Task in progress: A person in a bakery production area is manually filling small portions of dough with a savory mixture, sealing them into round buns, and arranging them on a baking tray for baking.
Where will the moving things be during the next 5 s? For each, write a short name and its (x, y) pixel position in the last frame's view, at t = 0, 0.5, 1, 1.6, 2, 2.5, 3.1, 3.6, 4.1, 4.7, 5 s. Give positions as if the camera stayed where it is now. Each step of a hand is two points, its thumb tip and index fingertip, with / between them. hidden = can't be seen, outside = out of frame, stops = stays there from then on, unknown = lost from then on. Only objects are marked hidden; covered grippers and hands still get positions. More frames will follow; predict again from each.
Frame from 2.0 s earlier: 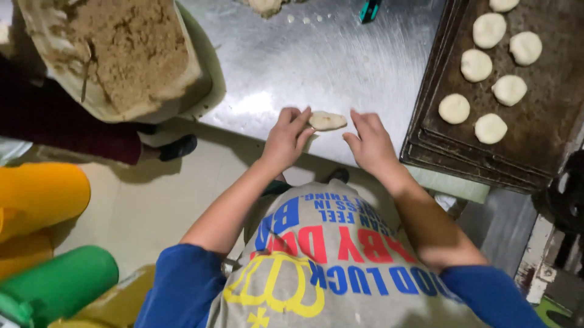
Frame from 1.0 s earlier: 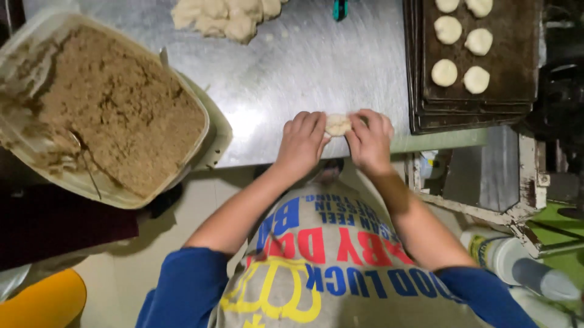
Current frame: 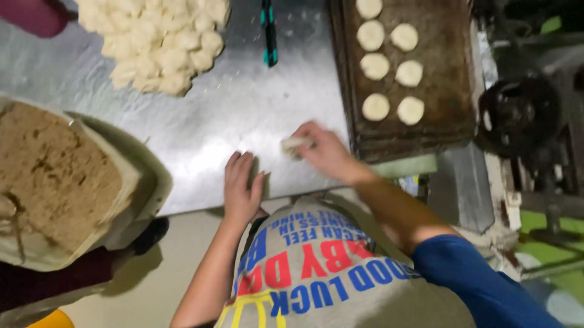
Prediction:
filled dough bun: (295, 144) (401, 8) stops
filled dough bun: hidden hidden (181, 23) (251, 37) (280, 156) (215, 249) (27, 259) (34, 263) (51, 239) (262, 174) (280, 185)
left hand: (262, 174)/(253, 156) (251, 165)/(236, 149) (191, 17)/(179, 8) (248, 35)/(245, 27) (270, 137)/(264, 134) (228, 262)/(201, 238) (79, 327)/(75, 296) (63, 320)/(68, 292) (74, 228)/(79, 198) (256, 170)/(242, 158) (285, 192)/(273, 168)
right hand: (295, 150)/(295, 136) (415, 14)/(417, 13) (412, 107)/(413, 108) (359, 105)/(356, 85) (274, 158)/(268, 143) (231, 211)/(231, 206) (67, 243)/(88, 226) (64, 247)/(86, 237) (99, 220)/(72, 211) (287, 175)/(256, 148) (286, 175)/(280, 170)

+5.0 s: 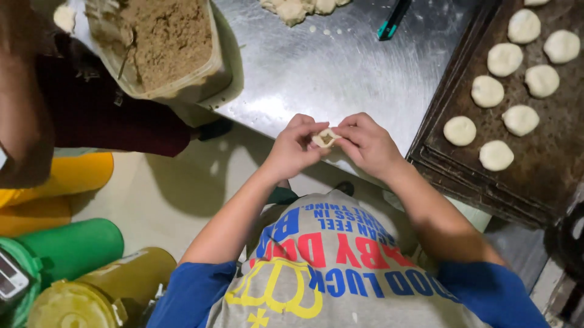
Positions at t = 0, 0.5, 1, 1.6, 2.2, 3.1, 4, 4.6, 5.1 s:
filled dough bun: (326, 138) (334, 137) (336, 134) (481, 59) (570, 3) stops
filled dough bun: hidden hidden hidden hidden hidden (391, 87) (315, 144) (204, 126) (134, 82)
left hand: (325, 153)/(328, 126) (326, 147)/(328, 122) (328, 130)/(327, 132) (294, 124)/(297, 111) (331, 87)/(329, 67) (386, 72)/(396, 72) (299, 124)/(306, 126) (213, 146)/(148, 95) (112, 117)/(109, 107)
right hand: (335, 139)/(333, 132) (343, 145)/(352, 131) (335, 135)/(338, 133) (485, 65)/(517, 53) (455, 103)/(451, 97) (379, 120)/(384, 95) (316, 147)/(321, 149) (230, 122)/(230, 113) (129, 85)/(142, 88)

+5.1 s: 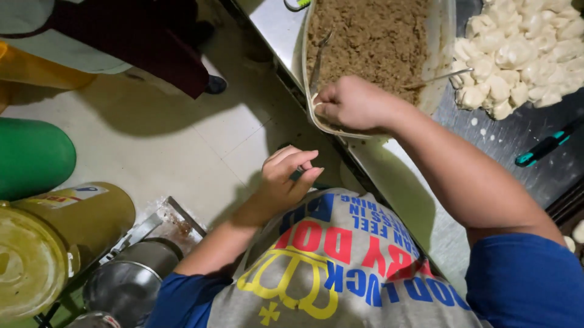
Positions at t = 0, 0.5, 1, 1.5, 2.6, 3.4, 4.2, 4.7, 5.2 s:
filled dough bun: (320, 108) (408, 136) (466, 227) (455, 242) (430, 226) (446, 229) outside (556, 314) (566, 325)
left hand: (319, 168)/(318, 152) (392, 138)/(401, 106) (460, 225)/(467, 216) (452, 247)/(456, 242) (431, 225)/(429, 222) (425, 237)/(448, 227) (458, 258)/(470, 243) (468, 267)/(469, 247) (503, 110)/(527, 90)
right hand: (318, 112)/(321, 116) (424, 151)/(411, 119) (486, 224)/(485, 215) (458, 246)/(460, 237) (432, 228)/(433, 232) (430, 234)/(451, 225) outside (527, 314)/(559, 314) outside

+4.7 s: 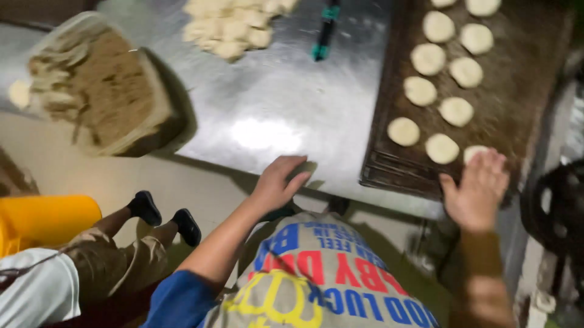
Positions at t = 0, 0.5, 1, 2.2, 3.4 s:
filled dough bun: hidden hidden (253, 19) (310, 156) (289, 222)
left hand: (306, 176)/(306, 158) (251, 39)/(242, 15) (266, 8)/(259, 12) (311, 165)/(302, 157) (283, 221)/(289, 214)
right hand: (443, 176)/(480, 153) (391, 175)/(429, 132) (355, 169)/(370, 150) (340, 151)/(310, 145) (294, 229)/(294, 229)

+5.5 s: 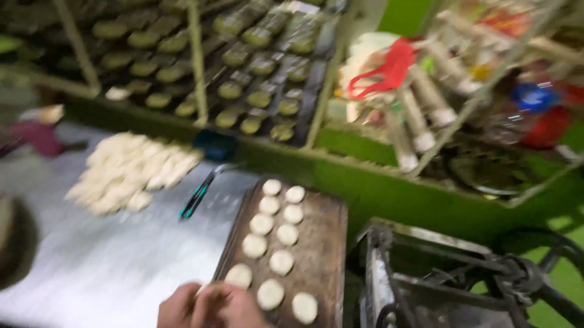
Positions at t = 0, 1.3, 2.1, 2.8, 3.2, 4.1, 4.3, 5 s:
filled dough bun: (204, 292) outside outside (124, 287) (124, 298) (150, 300) (142, 292) (310, 257)
left hand: (210, 286)/(208, 286) outside outside (117, 284)/(123, 279) (126, 310)/(131, 289) (143, 307)/(151, 300) (122, 284)/(133, 273) (143, 286)/(139, 282)
right hand: (199, 309)/(200, 303) outside outside (138, 283)/(138, 274) (135, 303)/(134, 291) (151, 303)/(156, 299) (139, 299)/(158, 277) (327, 270)/(330, 263)

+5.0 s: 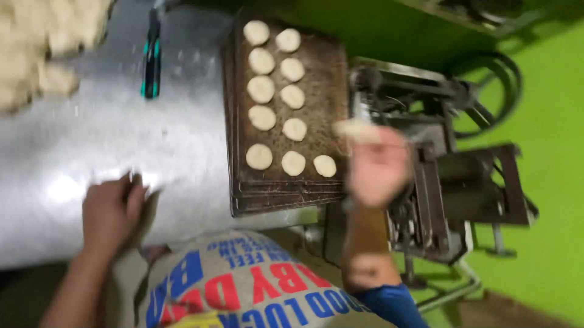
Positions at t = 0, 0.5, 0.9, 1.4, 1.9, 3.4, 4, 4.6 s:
filled dough bun: (358, 131) (327, 134) stops
filled dough bun: hidden hidden hidden (34, 44) (232, 182) outside outside outside
left hand: (144, 189)/(132, 185) (159, 177)/(145, 168) (97, 93)/(71, 71) (39, 46)/(38, 38) (227, 165)/(231, 155) outside outside outside
right hand: (376, 143)/(380, 135) (315, 160)/(328, 134) (324, 163)/(335, 137) (311, 217)/(326, 199) (237, 187)/(235, 164) outside outside outside

